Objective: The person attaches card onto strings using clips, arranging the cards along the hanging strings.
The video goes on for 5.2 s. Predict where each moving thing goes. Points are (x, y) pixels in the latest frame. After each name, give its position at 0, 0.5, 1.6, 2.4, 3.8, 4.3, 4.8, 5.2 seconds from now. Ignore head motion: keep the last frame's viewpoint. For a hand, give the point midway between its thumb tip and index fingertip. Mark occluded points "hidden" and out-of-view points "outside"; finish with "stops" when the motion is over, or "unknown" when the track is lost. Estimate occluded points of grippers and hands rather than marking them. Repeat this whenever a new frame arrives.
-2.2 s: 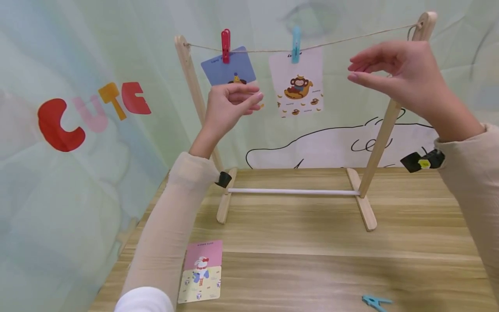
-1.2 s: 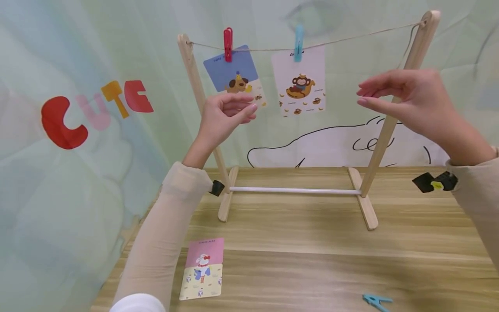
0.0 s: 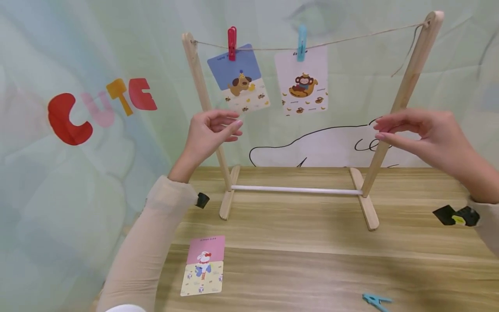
left hand: (231, 122) (225, 134) (210, 154) (201, 170) (186, 223) (187, 237) (190, 246) (191, 246)
right hand: (368, 135) (370, 151) (378, 198) (383, 229) (380, 294) (377, 297) (379, 303) (376, 303)

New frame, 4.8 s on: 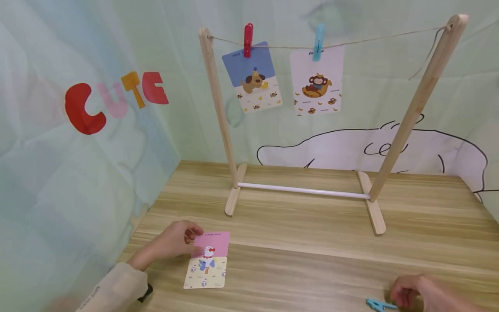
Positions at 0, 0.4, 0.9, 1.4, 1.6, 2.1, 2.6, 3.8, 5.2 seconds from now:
pink and yellow rabbit card: (207, 260) (207, 260) (207, 260) (207, 260) (207, 260) (207, 261) (207, 261) (203, 253) (201, 249)
light blue clothespin: (380, 305) (380, 305) (380, 305) (380, 305) (380, 305) (377, 303) (377, 302) (382, 297) (384, 293)
left hand: (195, 240) (196, 240) (196, 240) (196, 241) (196, 241) (196, 240) (197, 240) (193, 230) (189, 228)
right hand: (383, 307) (381, 307) (382, 307) (380, 306) (381, 307) (377, 305) (377, 305) (381, 295) (382, 288)

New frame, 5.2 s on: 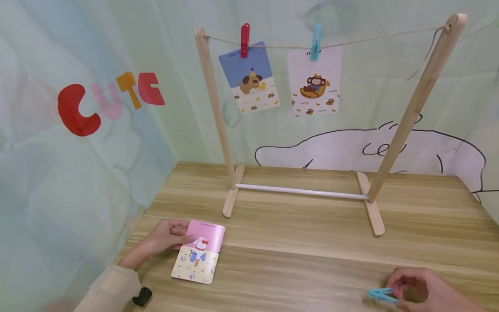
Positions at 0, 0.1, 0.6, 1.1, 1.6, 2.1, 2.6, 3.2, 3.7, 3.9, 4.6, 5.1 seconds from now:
pink and yellow rabbit card: (199, 251) (199, 251) (200, 245) (205, 237) (210, 233) (218, 228) (223, 222) (231, 216) (235, 213) (238, 211) (256, 199) (264, 195)
light blue clothespin: (383, 295) (382, 294) (383, 291) (384, 285) (385, 281) (388, 275) (390, 267) (393, 255) (395, 251) (396, 247) (394, 229) (396, 223)
left hand: (186, 231) (186, 230) (185, 225) (192, 218) (196, 214) (203, 209) (210, 203) (216, 198) (219, 195) (223, 193) (239, 181) (246, 177)
right hand: (381, 290) (381, 289) (381, 287) (383, 281) (383, 277) (385, 271) (387, 264) (391, 253) (393, 249) (394, 245) (392, 228) (393, 222)

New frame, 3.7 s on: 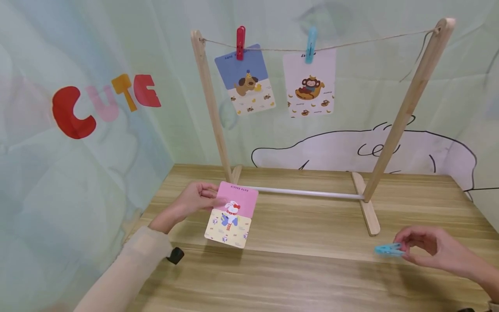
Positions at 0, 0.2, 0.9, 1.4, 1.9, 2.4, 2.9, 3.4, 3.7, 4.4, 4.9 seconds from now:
pink and yellow rabbit card: (232, 214) (235, 212) (253, 200) (261, 196) (275, 188) (284, 182) (292, 178) (300, 171) (306, 166) (313, 161) (319, 154)
light blue clothespin: (390, 250) (391, 246) (389, 228) (391, 222) (391, 210) (397, 202) (400, 191) (402, 177) (405, 171) (406, 156) (411, 143)
left hand: (216, 197) (220, 194) (236, 182) (243, 178) (256, 170) (266, 164) (273, 160) (280, 153) (286, 148) (292, 142) (297, 136)
right hand: (388, 247) (389, 244) (387, 227) (388, 220) (390, 209) (394, 201) (398, 191) (401, 177) (405, 168) (405, 153) (411, 138)

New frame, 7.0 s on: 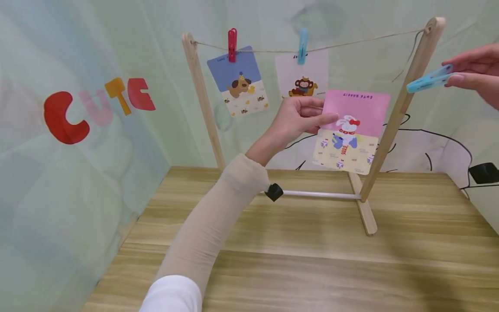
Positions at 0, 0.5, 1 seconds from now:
pink and yellow rabbit card: (351, 131) (360, 122) (366, 112)
light blue clothespin: (430, 80) (432, 64) (435, 51)
left hand: (324, 112) (332, 105) (336, 96)
right hand: (433, 71) (435, 56) (441, 42)

